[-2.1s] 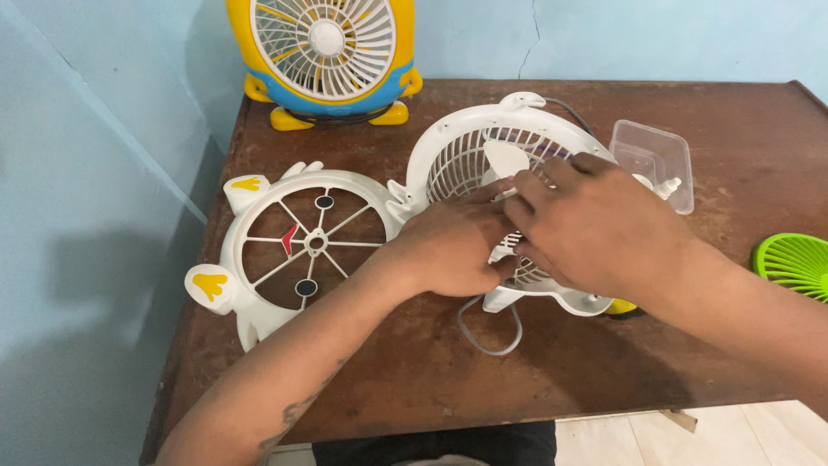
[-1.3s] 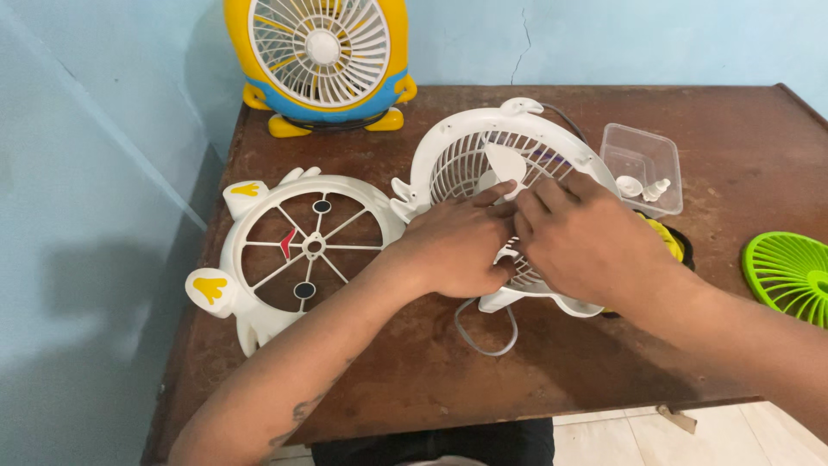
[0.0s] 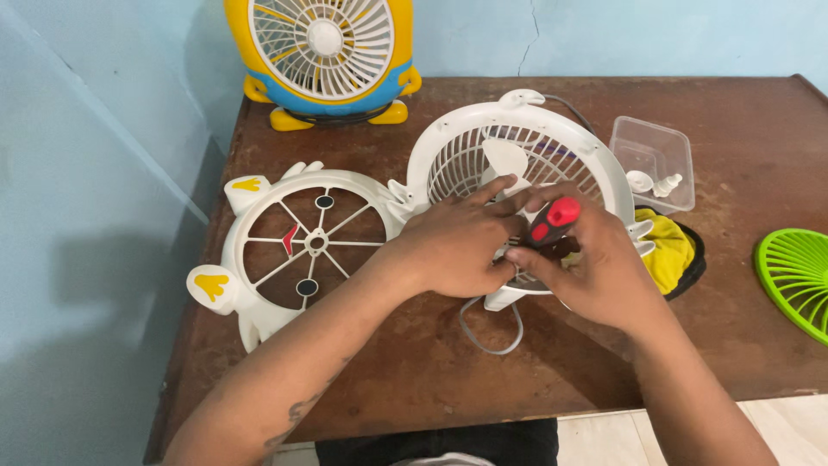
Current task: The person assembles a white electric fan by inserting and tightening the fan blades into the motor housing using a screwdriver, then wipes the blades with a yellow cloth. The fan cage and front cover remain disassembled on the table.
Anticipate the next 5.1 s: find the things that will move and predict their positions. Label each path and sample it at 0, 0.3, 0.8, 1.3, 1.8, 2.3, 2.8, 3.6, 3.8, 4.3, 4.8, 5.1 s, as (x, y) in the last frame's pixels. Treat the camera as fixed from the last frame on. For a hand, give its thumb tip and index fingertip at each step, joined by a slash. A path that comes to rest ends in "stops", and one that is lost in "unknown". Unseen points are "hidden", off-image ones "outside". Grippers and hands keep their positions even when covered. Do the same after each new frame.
white fan housing with blades: (520, 201) (516, 198) (512, 198) (515, 197) (525, 134) (506, 116) (508, 117) (509, 118) (510, 117) (516, 122) (516, 124) (523, 122)
red and black screwdriver: (549, 225) (553, 225) (544, 224) (536, 215) (527, 202) (511, 174) (508, 177) (509, 181) (510, 181) (525, 197) (520, 196) (515, 186)
left hand: (505, 269)/(522, 237) (508, 270)/(524, 223) (509, 272)/(521, 243) (474, 198)/(468, 150) (431, 128)/(413, 90) (442, 168)/(414, 102) (444, 175)/(421, 109) (442, 173)/(424, 109) (446, 174)/(426, 109) (448, 177)/(431, 112) stops
right hand: (517, 256)/(536, 212) (543, 256)/(537, 228) (558, 249)/(549, 184) (514, 220)/(523, 187) (549, 240)/(526, 210) (518, 206)/(521, 186) (518, 209)/(518, 188) (516, 204)/(514, 187) (516, 196)/(517, 180) (516, 212)/(531, 180) (523, 182)/(528, 187) (523, 219)/(533, 185)

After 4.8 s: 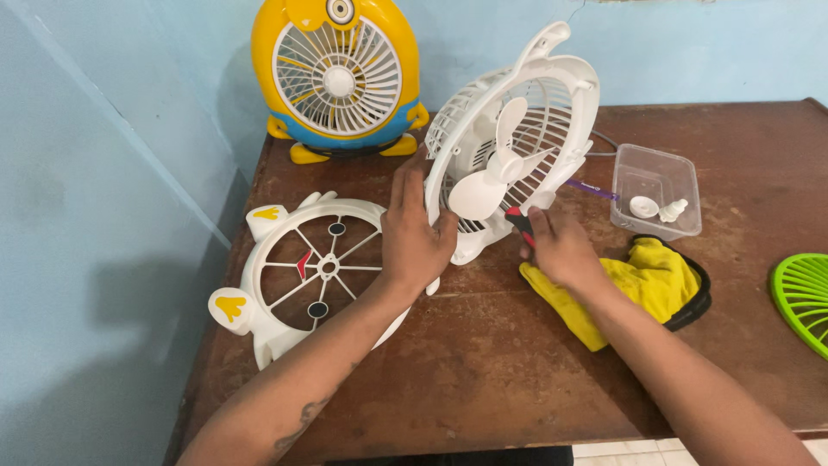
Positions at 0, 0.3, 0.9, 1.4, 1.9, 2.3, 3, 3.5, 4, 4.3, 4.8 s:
left hand: (446, 209)/(424, 148) (447, 208)/(428, 150) (449, 209)/(428, 150) (455, 212)/(436, 165) (455, 212)/(433, 161) (455, 213)/(435, 164) (452, 208)/(437, 162) (452, 209)/(429, 145) (454, 213)/(430, 150) (455, 211)/(428, 148) (457, 212)/(423, 155)
right hand: (522, 208)/(528, 213) (523, 243)/(531, 211) (521, 228)/(541, 217) (523, 219)/(531, 221) (521, 225)/(519, 213) (516, 216)/(524, 206) (511, 217)/(519, 207) (520, 231)/(522, 214) (523, 212)/(523, 212) (513, 238)/(529, 200) (514, 217)/(523, 207)

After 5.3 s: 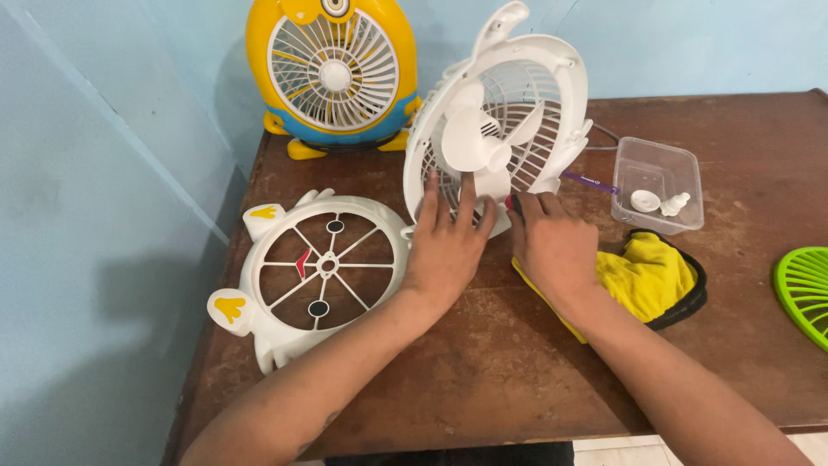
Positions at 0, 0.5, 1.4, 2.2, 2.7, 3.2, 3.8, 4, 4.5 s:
white fan housing with blades: (497, 140) (469, 145) (429, 158) (463, 173) (511, 163) (513, 166) (519, 170) (519, 172) (511, 172)
red and black screwdriver: (510, 203) (505, 198) (486, 186) (590, 182) (576, 169) (566, 156) (550, 143) (551, 147) (530, 152)
left hand: (470, 231)/(484, 195) (463, 250)/(480, 210) (460, 262)/(466, 222) (420, 110)/(407, 12) (498, 178)/(501, 56) (476, 189)/(501, 79) (461, 155)/(497, 80) (462, 153)/(500, 81) (462, 165)/(488, 85)
right hand: (511, 214)/(521, 202) (511, 218)/(509, 197) (482, 187)/(513, 200) (580, 183)/(593, 171) (563, 168)/(587, 164) (556, 160)/(571, 144) (558, 165)/(551, 149) (550, 162)/(555, 146) (534, 175)/(532, 146)

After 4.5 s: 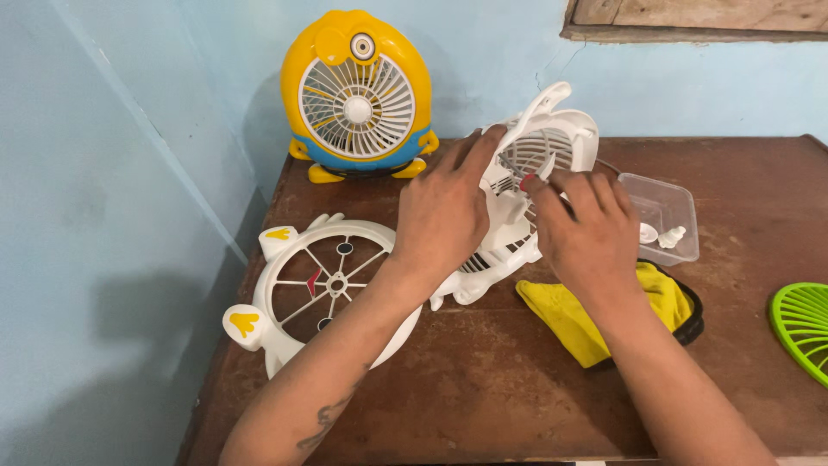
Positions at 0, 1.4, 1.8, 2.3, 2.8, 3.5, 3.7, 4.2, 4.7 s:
red and black screwdriver: (533, 184) (576, 201) (559, 204) (551, 199) (544, 184) (538, 189) (533, 185) (557, 197) (547, 187)
left hand: (471, 192)/(496, 125) (492, 213)/(527, 148) (486, 204)/(521, 143) (496, 212)/(523, 144) (480, 200)/(506, 137) (474, 202)/(498, 135) stops
right hand: (536, 204)/(534, 179) (581, 188)/(573, 180) (549, 206)/(561, 189) (554, 193)/(555, 193) (555, 199)/(553, 186) (543, 211)/(547, 193) (543, 206)/(542, 197) (546, 197)/(563, 183) (550, 194)/(562, 182)

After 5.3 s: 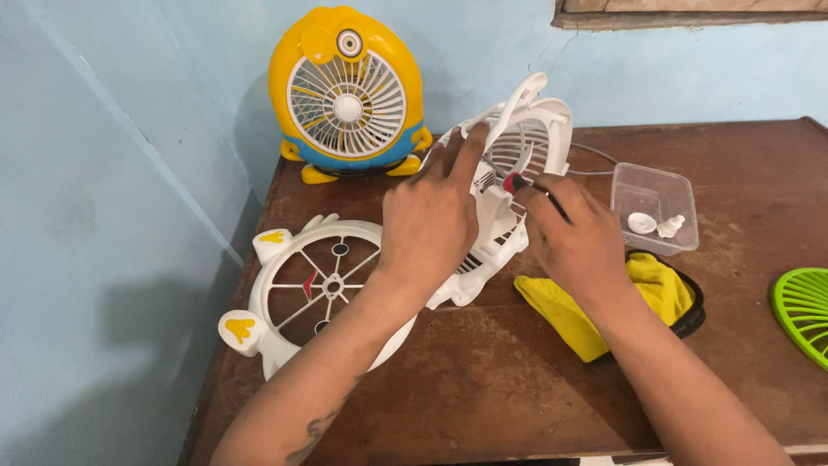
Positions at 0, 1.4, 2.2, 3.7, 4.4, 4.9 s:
red and black screwdriver: (521, 186) (562, 181) (548, 181) (519, 178) (516, 187) (558, 187)
left hand: (457, 193)/(477, 122) (469, 197)/(501, 128) (458, 193)/(487, 126) (456, 191)/(477, 122) (456, 191)/(475, 124) (477, 209)/(504, 135)
right hand: (529, 205)/(525, 190) (556, 172)/(571, 170) (546, 185)/(566, 181) (528, 203)/(526, 186) (522, 209)/(527, 197) (557, 184)/(575, 184)

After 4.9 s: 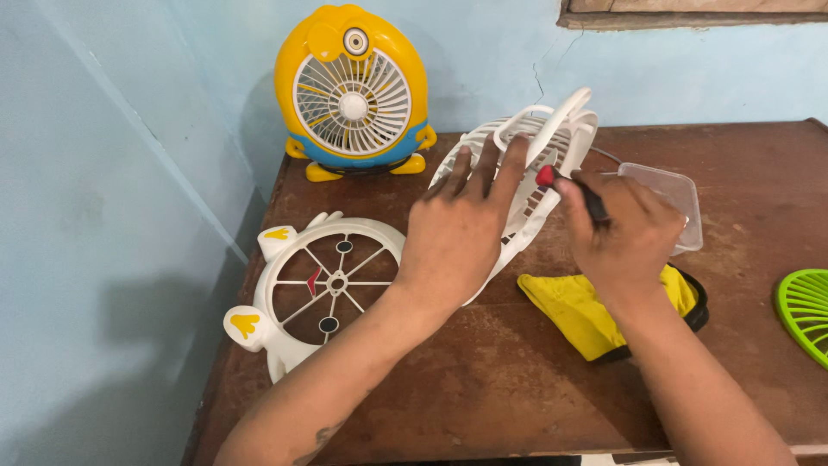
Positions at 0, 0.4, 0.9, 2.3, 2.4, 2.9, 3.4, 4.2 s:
red and black screwdriver: (564, 186) (533, 181) (542, 181) (558, 189) (544, 191) (557, 185) (538, 188) (550, 193)
left hand: (484, 207)/(512, 133) (477, 203)/(498, 124) (471, 204)/(495, 127) (479, 201)/(507, 127) (473, 204)/(498, 125) (480, 201)/(509, 128) (469, 204)/(494, 123) (476, 207)/(504, 128)
right hand: (563, 183)/(581, 183) (531, 207)/(543, 182) (546, 194)/(560, 181) (549, 196)/(568, 168) (538, 201)/(553, 172) (554, 189)/(574, 187) (546, 208)/(547, 182) (544, 202)/(559, 186)

